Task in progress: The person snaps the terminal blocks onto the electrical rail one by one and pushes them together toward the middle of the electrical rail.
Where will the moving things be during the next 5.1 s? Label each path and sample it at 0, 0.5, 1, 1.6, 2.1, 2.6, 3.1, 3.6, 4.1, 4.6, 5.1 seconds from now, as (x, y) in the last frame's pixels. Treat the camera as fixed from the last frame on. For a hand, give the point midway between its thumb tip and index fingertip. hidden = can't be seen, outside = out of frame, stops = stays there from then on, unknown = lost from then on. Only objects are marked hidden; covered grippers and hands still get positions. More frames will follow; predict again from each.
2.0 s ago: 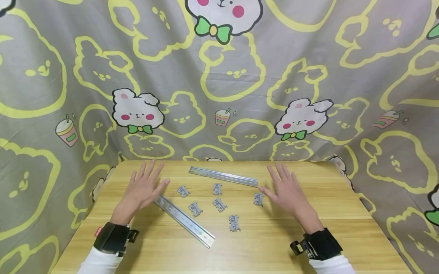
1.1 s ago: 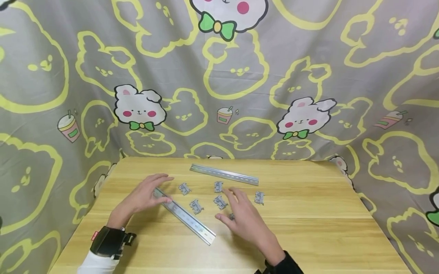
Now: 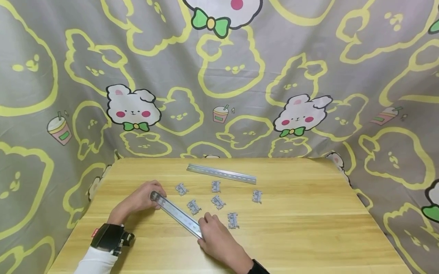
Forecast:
silver slotted metal rail: (181, 217) (185, 225) (197, 236) (212, 237) (217, 235) (218, 231) (219, 227) (219, 223) stops
gray terminal block: (233, 220) (233, 220) (233, 220) (233, 220) (233, 220) (233, 218) (233, 213) (233, 211) (232, 209) (234, 205) (249, 206)
left hand: (161, 205) (162, 215) (169, 229) (182, 239) (189, 239) (189, 236) (190, 231) (191, 228) stops
right hand: (199, 236) (208, 242) (225, 253) (243, 243) (249, 238) (249, 233) (249, 228) (244, 222) (229, 211) (231, 208) (247, 206)

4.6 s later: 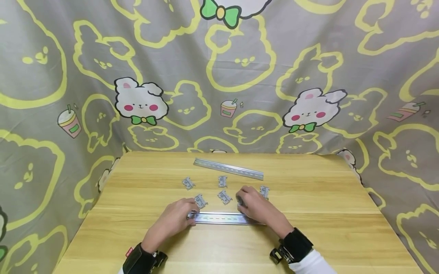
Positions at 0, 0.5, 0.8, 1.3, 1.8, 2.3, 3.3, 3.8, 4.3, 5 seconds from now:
gray terminal block: (241, 202) (257, 203) (268, 210) (271, 217) (269, 218) (267, 217) (242, 217) (228, 216) (220, 217) (217, 217)
right hand: (238, 204) (254, 203) (267, 211) (272, 219) (269, 220) (268, 218) (242, 218) (228, 218) (220, 218) (215, 217)

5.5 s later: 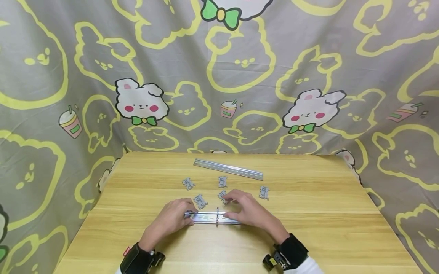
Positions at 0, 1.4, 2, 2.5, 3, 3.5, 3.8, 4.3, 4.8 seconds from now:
gray terminal block: (264, 193) (264, 194) (266, 207) (270, 216) (269, 218) (266, 218) (260, 218) (248, 218) (237, 218)
right hand: (224, 208) (261, 196) (265, 209) (271, 218) (271, 221) (267, 221) (261, 221) (248, 220) (237, 220)

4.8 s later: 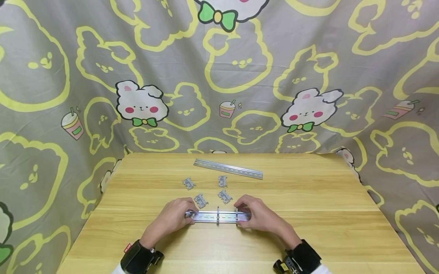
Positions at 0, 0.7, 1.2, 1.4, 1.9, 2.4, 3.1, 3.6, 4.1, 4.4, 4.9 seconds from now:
gray terminal block: (237, 216) (227, 216) stops
gray terminal block: (225, 196) (225, 196) (225, 196) (225, 196) (225, 196) (223, 197) (228, 198) (244, 198) (264, 207) (269, 212) (271, 215)
right hand: (237, 218) (227, 218) (225, 218) (225, 216) (226, 198) (224, 200) (226, 204) (242, 201) (265, 209) (271, 213) (273, 217)

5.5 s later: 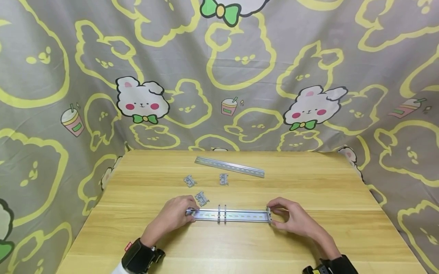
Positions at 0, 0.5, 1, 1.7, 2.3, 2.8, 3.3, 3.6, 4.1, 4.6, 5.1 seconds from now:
gray terminal block: (269, 215) (259, 215) (248, 215) (232, 215) (227, 214) (224, 214) (223, 214) (223, 214) (223, 214) (225, 213) (228, 214)
right hand: (270, 217) (260, 216) (249, 216) (233, 216) (227, 216) (224, 216) (222, 214) (218, 217) (217, 217) (220, 218) (223, 218)

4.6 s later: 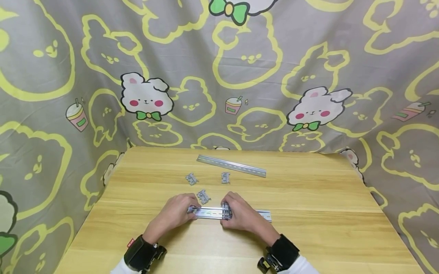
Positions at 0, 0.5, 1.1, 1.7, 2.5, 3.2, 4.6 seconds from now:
silver slotted metal rail: (229, 214) (229, 214) (229, 214) (227, 214) (227, 203) (228, 197) (228, 196)
gray terminal block: (223, 212) (226, 212) (226, 212) (225, 212) (225, 201) (226, 195) (226, 195)
gray terminal block: (225, 212) (228, 212) (227, 212) (227, 212) (227, 201) (228, 196) (228, 195)
gray terminal block: (227, 212) (230, 212) (229, 212) (229, 212) (228, 201) (229, 196) (230, 195)
gray terminal block: (204, 197) (204, 197) (204, 197) (204, 197) (204, 191) (206, 185) (207, 184)
left hand: (198, 216) (199, 216) (199, 216) (196, 216) (197, 206) (199, 200) (207, 162)
right hand: (222, 216) (225, 216) (241, 213) (261, 219) (260, 206) (260, 200) (255, 173)

